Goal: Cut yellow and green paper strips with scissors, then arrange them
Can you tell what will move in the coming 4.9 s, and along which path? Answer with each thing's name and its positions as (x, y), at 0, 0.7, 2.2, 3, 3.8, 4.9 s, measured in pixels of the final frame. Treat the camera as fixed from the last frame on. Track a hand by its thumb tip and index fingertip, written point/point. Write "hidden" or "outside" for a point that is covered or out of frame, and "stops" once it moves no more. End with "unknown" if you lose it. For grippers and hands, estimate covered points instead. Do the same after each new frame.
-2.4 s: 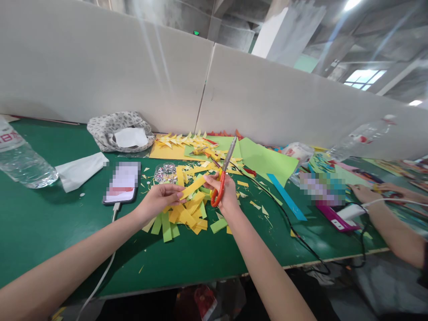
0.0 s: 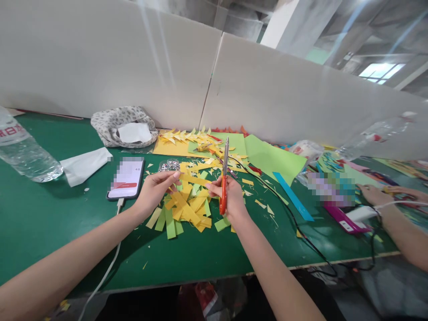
orange-handled scissors: (224, 178) (227, 179) (222, 181) (220, 181) (233, 176) (219, 184)
yellow paper strip: (193, 180) (201, 185) (201, 193) (200, 193) (197, 185) (179, 172)
left hand: (178, 174)/(182, 174) (192, 195)/(195, 184) (199, 209)/(195, 203) (200, 213)/(196, 209) (186, 185)/(185, 186) (186, 186)/(184, 188)

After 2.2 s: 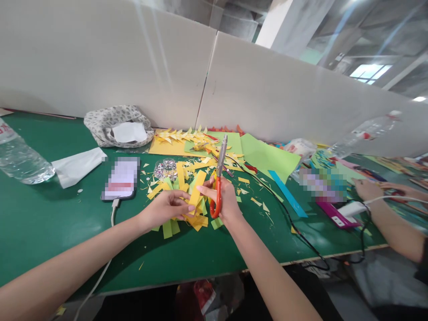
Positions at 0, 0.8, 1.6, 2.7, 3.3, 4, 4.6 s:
orange-handled scissors: (218, 179) (216, 179) (229, 175) (215, 182) (195, 194) (195, 195) (204, 187)
yellow paper strip: (197, 192) (196, 191) (192, 184) (175, 171) (161, 162) (162, 165) (182, 177)
left hand: (195, 208)/(191, 202) (196, 212)/(193, 208) (182, 184)/(181, 186) (182, 185)/(180, 187) (174, 176)/(172, 178) (176, 179)/(173, 179) (186, 191)/(186, 191)
right hand: (198, 188)/(210, 182) (197, 188)/(209, 183) (208, 182)/(220, 178) (199, 184)/(208, 185) (191, 200)/(202, 196) (188, 202)/(199, 197) (191, 195)/(199, 191)

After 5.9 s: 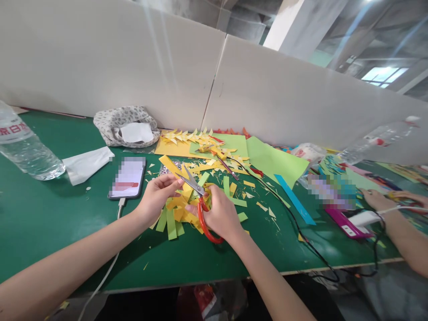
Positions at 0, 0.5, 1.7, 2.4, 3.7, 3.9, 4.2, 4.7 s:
yellow paper strip: (174, 169) (176, 172) (183, 179) (182, 179) (184, 185) stops
left hand: (183, 181)/(181, 184) (185, 184)/(183, 184) (189, 189)/(188, 190) (189, 188)/(188, 191) (184, 180)/(180, 183) (183, 181)/(180, 183) (187, 185)/(185, 187) (187, 186)/(184, 188)
right hand: (196, 204)/(208, 199) (193, 206)/(204, 199) (195, 204)/(206, 201) (192, 204)/(209, 208) (191, 204)/(209, 208) (191, 204)/(210, 208) (191, 205)/(207, 203) (191, 205)/(208, 207)

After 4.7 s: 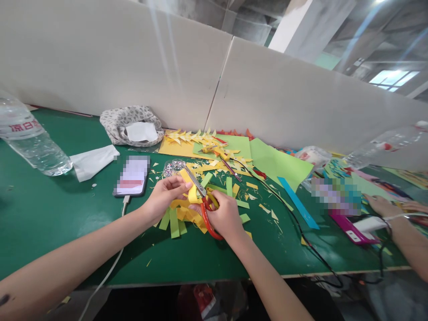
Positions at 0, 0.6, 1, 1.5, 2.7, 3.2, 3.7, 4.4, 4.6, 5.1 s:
orange-handled scissors: (203, 197) (204, 196) (205, 199) (204, 199) (224, 188) (216, 192) (218, 191) (215, 194) (206, 198) (204, 199)
yellow paper strip: (190, 185) (192, 186) (191, 186) (193, 189) (192, 188) (195, 186) (192, 181) (188, 172) (180, 166) (178, 164)
left hand: (191, 185)/(188, 187) (194, 189)/(191, 190) (191, 184)/(188, 186) (197, 196)/(194, 195) (192, 187)/(188, 188) (198, 196)/(196, 196) (195, 190)/(193, 191) (192, 187)/(190, 186) (188, 181)/(185, 181) (188, 182)/(186, 182)
right hand: (194, 204)/(211, 207) (198, 203)/(212, 205) (199, 205)/(208, 197) (196, 205)/(207, 198) (204, 196)/(214, 195) (198, 204)/(209, 199) (199, 202)/(211, 198) (203, 200)/(211, 197) (198, 206)/(209, 201) (196, 206)/(207, 202)

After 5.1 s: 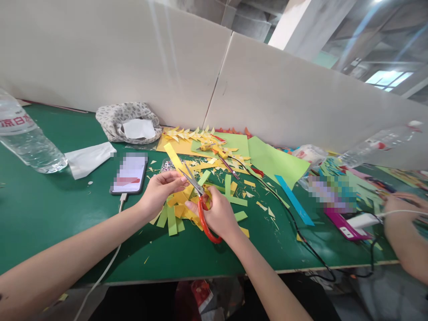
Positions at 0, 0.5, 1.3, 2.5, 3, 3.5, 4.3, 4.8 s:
yellow paper strip: (176, 161) (177, 164) (175, 163) (181, 169) (181, 169) (179, 171) (182, 174) (183, 175)
left hand: (186, 179)/(184, 180) (187, 179)/(183, 179) (187, 179)/(183, 181) (191, 186)/(187, 186) (192, 187)/(189, 186) (185, 176)/(182, 178) (186, 179)/(182, 180) (186, 179)/(184, 181)
right hand: (194, 203)/(205, 200) (195, 203)/(209, 206) (194, 202)/(210, 207) (195, 201)/(208, 204) (194, 201)/(211, 205) (194, 201)/(210, 204) (197, 199)/(209, 196) (194, 201)/(207, 202)

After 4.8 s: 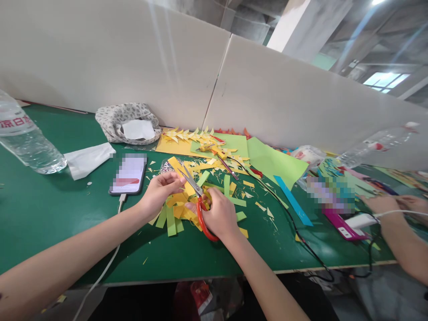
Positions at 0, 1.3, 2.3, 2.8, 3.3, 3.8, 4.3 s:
orange-handled scissors: (201, 196) (246, 179) (236, 175) (200, 167) (220, 143) (232, 165) (211, 186)
long yellow paper strip: hidden hidden hidden hidden (203, 158) (215, 165) (200, 177)
left hand: (186, 180)/(183, 181) (183, 192)/(191, 200) (191, 193)/(196, 185) (189, 193)/(197, 191) (190, 191)/(197, 189) (181, 172)/(190, 173) (181, 169)/(195, 171)
right hand: (193, 202)/(206, 202) (239, 183)/(246, 184) (235, 185)/(236, 182) (210, 166)/(205, 163) (221, 146)/(222, 143) (215, 171)/(224, 169) (202, 197)/(208, 189)

